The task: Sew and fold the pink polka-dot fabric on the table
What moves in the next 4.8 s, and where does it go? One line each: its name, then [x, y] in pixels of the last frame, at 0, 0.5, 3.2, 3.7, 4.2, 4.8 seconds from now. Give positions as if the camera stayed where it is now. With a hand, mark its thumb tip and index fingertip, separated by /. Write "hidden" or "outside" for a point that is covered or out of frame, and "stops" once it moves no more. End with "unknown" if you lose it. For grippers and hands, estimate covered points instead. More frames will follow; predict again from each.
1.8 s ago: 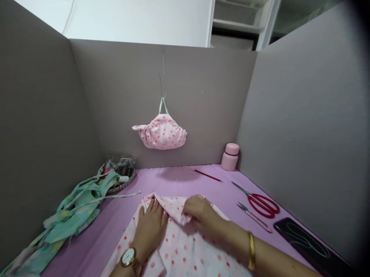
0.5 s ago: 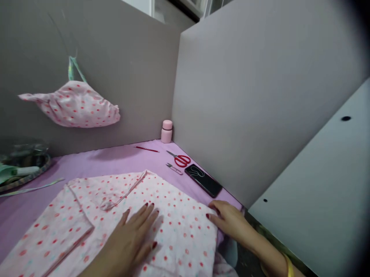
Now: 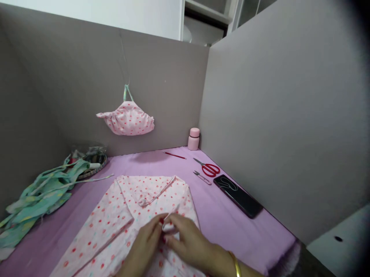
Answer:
pink polka-dot fabric: [139, 227] [139, 236] [149, 235] [145, 259] [145, 259] [139, 213]
left hand: [162, 219]/[170, 214] [165, 223]/[168, 209] [147, 250]/[166, 234] unknown
right hand: [168, 239]/[164, 233] [181, 196]/[183, 197] [216, 242]/[214, 250] [203, 218]/[198, 210] [165, 172]/[167, 172] [153, 176]/[158, 178]

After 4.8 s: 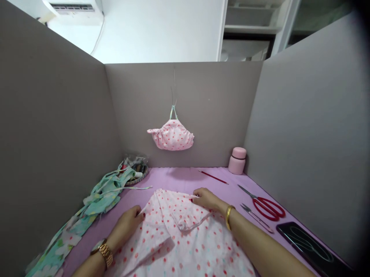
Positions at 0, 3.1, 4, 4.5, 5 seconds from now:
pink polka-dot fabric: [179, 242] [185, 259] [189, 250] stops
left hand: [143, 212]/[141, 218] outside outside [132, 263]/[127, 275] [131, 268]/[133, 256]
right hand: [191, 198]/[196, 202] [244, 237]/[245, 241] outside outside outside

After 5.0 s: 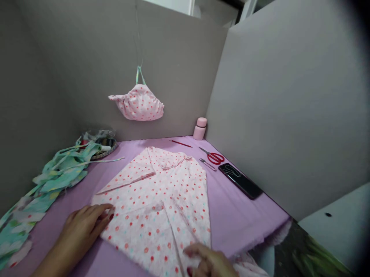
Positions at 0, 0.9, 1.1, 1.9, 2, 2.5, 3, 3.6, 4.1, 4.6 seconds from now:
pink polka-dot fabric: [162, 202] [162, 202] [163, 182] [161, 176] [160, 176] [165, 177] [156, 184] stops
wide green floral fabric strip: [55, 175] [55, 175] [55, 175] [55, 175] [55, 175] [55, 175] [55, 175] [55, 175] [4, 175] outside
left hand: [114, 216]/[114, 210] [132, 155]/[128, 156] [135, 157]/[130, 161] [160, 152]/[160, 148] [159, 151]/[158, 147] [166, 152]/[165, 146] [148, 148]/[147, 142] [135, 158]/[133, 148] [24, 136]/[30, 144] [27, 101]/[36, 120]
right hand: [186, 267]/[183, 259] [189, 148]/[190, 153] [179, 153]/[184, 155] [169, 166]/[166, 158] [169, 167]/[167, 158] [167, 160]/[171, 151] [173, 160]/[176, 149] [144, 175]/[145, 165] [144, 173]/[146, 165] [61, 136]/[65, 131]

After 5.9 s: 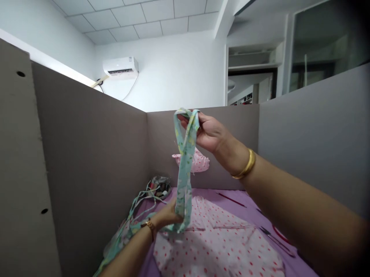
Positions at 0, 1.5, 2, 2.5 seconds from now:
wide green floral fabric strip: [185, 165] [189, 204] [200, 197] [179, 223]
left hand: [184, 223]/[189, 204] [170, 170]/[172, 169] [158, 194]/[159, 196] [184, 228]/[184, 209]
right hand: [190, 113]/[186, 110] [220, 168]/[220, 169] [202, 167]/[200, 165] [166, 204]/[162, 200]

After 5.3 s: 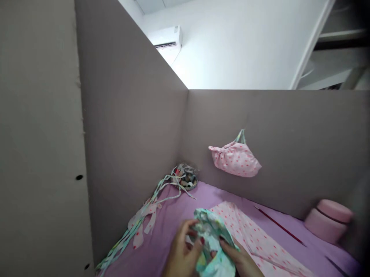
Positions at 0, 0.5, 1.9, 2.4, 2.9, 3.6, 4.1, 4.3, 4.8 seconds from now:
pink polka-dot fabric: [254, 245] [254, 245] [254, 245] [254, 245] [254, 245] [254, 245] [239, 232] [235, 235] [220, 248]
wide green floral fabric strip: [213, 242] [198, 236] [283, 118] [274, 137] stops
left hand: [203, 236]/[194, 224] [200, 227]/[197, 224] unknown
right hand: [216, 237]/[211, 232] [215, 261]/[200, 253] [294, 114]/[299, 111] [277, 162]/[277, 161] outside [247, 230]/[246, 221] [240, 206]/[238, 206] [242, 207]/[238, 206] [240, 215]/[239, 206]

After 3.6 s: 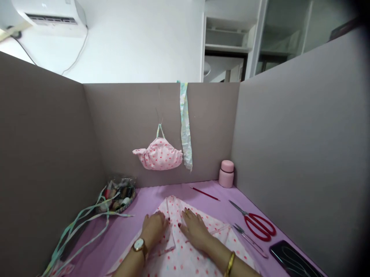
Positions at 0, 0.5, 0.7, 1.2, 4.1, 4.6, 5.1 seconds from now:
pink polka-dot fabric: [179, 250] [178, 232] [178, 233] [174, 245] stops
wide green floral fabric strip: [186, 127] [186, 127] [186, 127] [186, 127] hidden [62, 140] [102, 175]
left hand: [168, 218]/[165, 216] [168, 196]/[166, 198] [166, 197]/[166, 197] [173, 202]/[173, 195] unknown
right hand: [181, 222]/[182, 211] [178, 197]/[177, 198] [179, 197]/[177, 197] [178, 207]/[177, 197] unknown

